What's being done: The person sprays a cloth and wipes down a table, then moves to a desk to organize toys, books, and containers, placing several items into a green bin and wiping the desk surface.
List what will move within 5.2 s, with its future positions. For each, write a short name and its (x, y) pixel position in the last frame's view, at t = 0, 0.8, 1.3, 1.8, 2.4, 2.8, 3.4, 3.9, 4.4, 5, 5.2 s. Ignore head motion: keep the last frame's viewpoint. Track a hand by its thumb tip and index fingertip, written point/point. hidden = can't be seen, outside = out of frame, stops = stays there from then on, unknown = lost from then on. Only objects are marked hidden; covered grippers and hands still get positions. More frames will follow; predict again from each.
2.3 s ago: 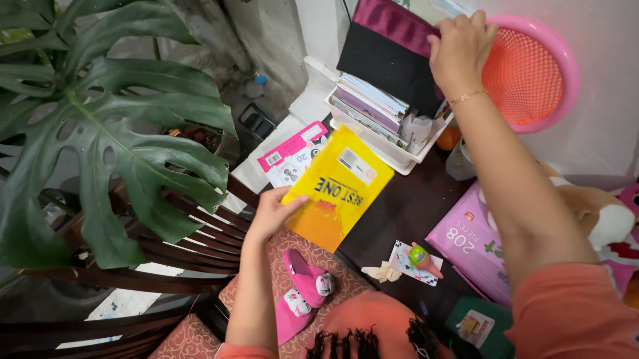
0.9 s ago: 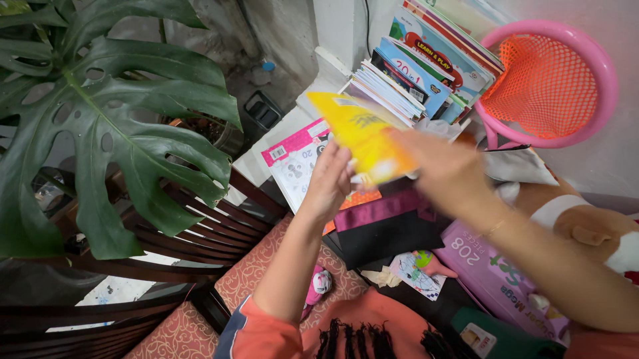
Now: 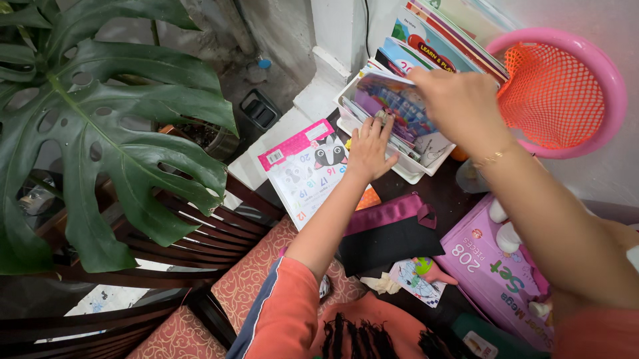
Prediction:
Write and Wipe Numbers book: (315, 175) (320, 180) (317, 186) (307, 190) (283, 164) (334, 190) outside (363, 300) (391, 351) (636, 226) outside
small yellow toy: (348, 145) (348, 145) (363, 169) (379, 194) outside hidden hidden hidden hidden hidden hidden
left hand: (396, 156)/(389, 117) (304, 198)/(291, 201) (305, 203)/(291, 206) (288, 194)/(280, 192) (266, 191)/(254, 186) (284, 209)/(286, 193) (348, 248)/(378, 253) (316, 242)/(353, 246) (345, 287)/(322, 273) (399, 91)/(405, 83) (416, 97)/(428, 70)
right hand: (424, 89)/(418, 79) (354, 104)/(372, 63) (361, 165)/(358, 159) (383, 189)/(380, 181) outside (411, 279)/(444, 211) (403, 274)/(490, 188) (406, 304)/(437, 280) (418, 338)/(423, 305) (559, 273)/(616, 254) (617, 222)/outside

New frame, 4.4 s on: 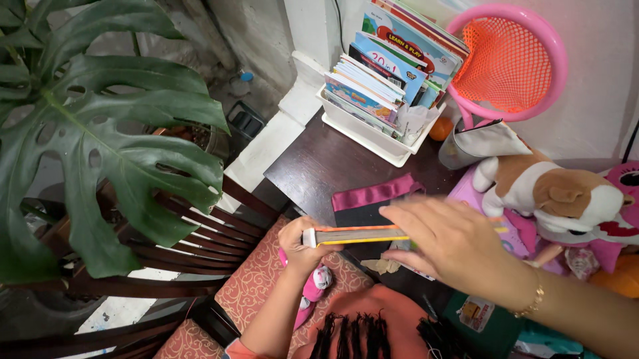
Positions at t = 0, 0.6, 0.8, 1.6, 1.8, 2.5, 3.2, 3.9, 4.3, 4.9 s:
Write and Wipe Numbers book: (369, 235) (503, 111) (554, 44) outside outside (469, 8) (452, 4) (394, 48) (382, 36) (403, 48)
pink toy net with orange mesh: (504, 64) (504, 64) (504, 64) (504, 64) (504, 64) (504, 64) (504, 64) (504, 64) (504, 64) (529, 62)
left hand: (342, 244)/(319, 235) (369, 59)/(374, 51) (388, 68)/(395, 42) (398, 104)/(386, 69) (396, 105)/(382, 76) (396, 107)/(386, 74) (398, 107)/(385, 76) (398, 109)/(385, 81) (401, 99)/(384, 49) (417, 160)/(418, 138)
right hand: (403, 253)/(400, 213) (518, 178)/(561, 151) (558, 123)/(605, 97) outside outside (532, 27)/(547, 13) (526, 9)/outside (399, 39)/(405, 4) (381, 54)/(392, 11) (573, 37)/(572, 40)

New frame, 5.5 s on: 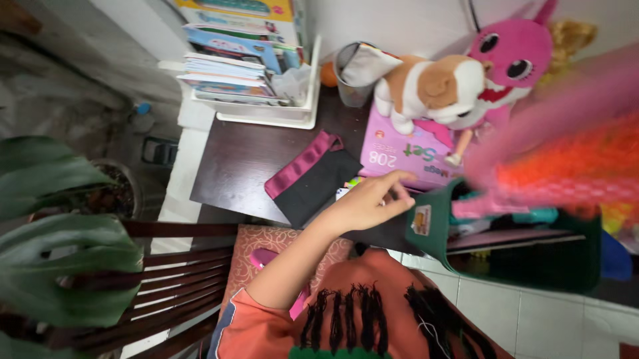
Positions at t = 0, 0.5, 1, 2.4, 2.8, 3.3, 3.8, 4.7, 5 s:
pink toy net with orange mesh: (569, 155) outside (566, 266) (99, 78) stops
green plastic bin: (509, 237) (493, 239) (523, 254) (220, 125) (220, 116) (213, 113) stops
red printed pencil pouch with white back: (367, 65) (367, 65) (367, 65) (367, 65) (367, 65) (369, 57) (340, 55) (280, 177) (280, 177)
gray mesh pencil cup: (352, 82) (352, 82) (352, 82) (352, 82) (352, 82) (352, 82) (352, 82) (361, 70) (295, 98)
left hand: (409, 206)/(414, 180) (451, 280)/(468, 185) (446, 281)/(438, 190) (139, 132)/(139, 129) (150, 151)/(157, 143) (191, 165)/(185, 159) (198, 167)/(195, 162) (242, 161)/(236, 155) (299, 174)/(249, 146)
right hand: (427, 154)/(419, 143) (514, 187)/(501, 160) (552, 217)/(561, 116) (250, 86)/(254, 85) (258, 73)/(261, 73) (384, 42)/(386, 31) (388, 39)/(390, 26) (363, 84)/(361, 78) (357, 148)/(324, 140)

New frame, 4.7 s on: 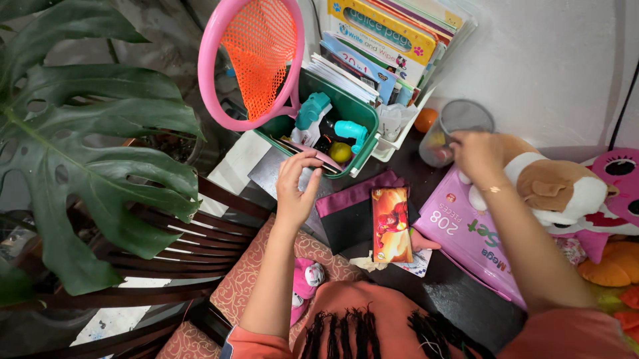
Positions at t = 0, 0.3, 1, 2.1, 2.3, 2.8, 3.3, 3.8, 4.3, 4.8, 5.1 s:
red printed pencil pouch with white back: (391, 224) (391, 224) (391, 224) (391, 224) (391, 224) (391, 224) (391, 224) (391, 224) (391, 224) (396, 210) (397, 202)
gray mesh pencil cup: (456, 133) (420, 148) (332, 212) (301, 206) (305, 206) (310, 212) (314, 210) (320, 211) (280, 209) (305, 214) (321, 217)
orange ball: (426, 120) (426, 120) (426, 120) (447, 124) (443, 126) (356, 108) (287, 121) stops
left hand: (319, 171)/(317, 163) (376, 210)/(345, 167) (341, 224)/(320, 209) (323, 212)/(258, 202) (325, 209)/(261, 199) (325, 214)/(267, 209) (318, 208)/(283, 207) (328, 218)/(302, 211) (324, 225)/(256, 196) (340, 240)/(278, 194) (346, 244)/(289, 196)
right hand: (449, 144)/(449, 138) (446, 213)/(419, 193) (308, 223)/(299, 212) (442, 133)/(450, 114) (432, 138)/(450, 113) (345, 134)/(351, 80) (320, 210)/(314, 201) (307, 214)/(303, 207) (351, 183)/(343, 169) (389, 199)/(409, 170) (394, 192)/(394, 185)

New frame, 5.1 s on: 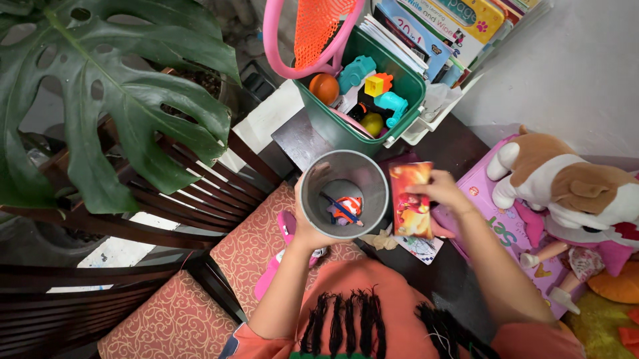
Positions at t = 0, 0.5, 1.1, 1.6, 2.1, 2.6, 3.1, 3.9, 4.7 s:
black pouch with magenta trim: (397, 160) (397, 160) (397, 160) (397, 160) (379, 201) (391, 192) (457, 196) (420, 26) (423, 25)
red printed pencil pouch with white back: (411, 199) (487, 186) (430, 191) (513, 111) (490, 121) stops
gray mesh pencil cup: (344, 194) (393, 209) (406, 214) (483, 134) (472, 130) stops
left hand: (359, 228)/(312, 168) (386, 256)/(372, 171) (407, 260)/(393, 166) (378, 228)/(365, 198) (352, 216)/(333, 193) (363, 212)/(357, 203) (389, 190)/(381, 169) (364, 145)/(359, 134) (362, 160)/(362, 147)
right hand: (409, 190)/(410, 183) (493, 198)/(496, 172) (429, 270)/(422, 237) (484, 152)/(490, 138) (457, 151)/(464, 140) (424, 191)/(425, 168) (535, 188)/(524, 174) (466, 8)/outside outside

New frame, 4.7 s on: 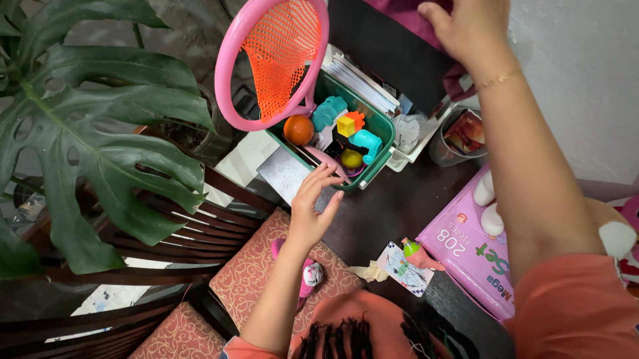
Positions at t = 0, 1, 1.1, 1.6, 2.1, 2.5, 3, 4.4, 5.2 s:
black pouch with magenta trim: (391, 48) (419, 99) stops
white scribbled card: (405, 269) (405, 269) (405, 269) (405, 269) (405, 269) (400, 276) (437, 268) (346, 286) (339, 295)
pink and green squeeze toy: (419, 256) (419, 256) (419, 256) (414, 249) (421, 254) (412, 291) (455, 280) (367, 297) (380, 270)
crumpled cream paper scrap: (369, 271) (369, 271) (369, 271) (369, 271) (369, 279) (376, 278) (378, 276) (387, 274) (387, 274)
left hand: (340, 194)/(338, 182) (313, 177)/(280, 151) (302, 184)/(279, 161) (287, 240)/(285, 231) (359, 278)/(360, 263) (392, 264)/(393, 246) (376, 281)/(382, 266) (352, 267)/(363, 280) (338, 269)/(344, 264)

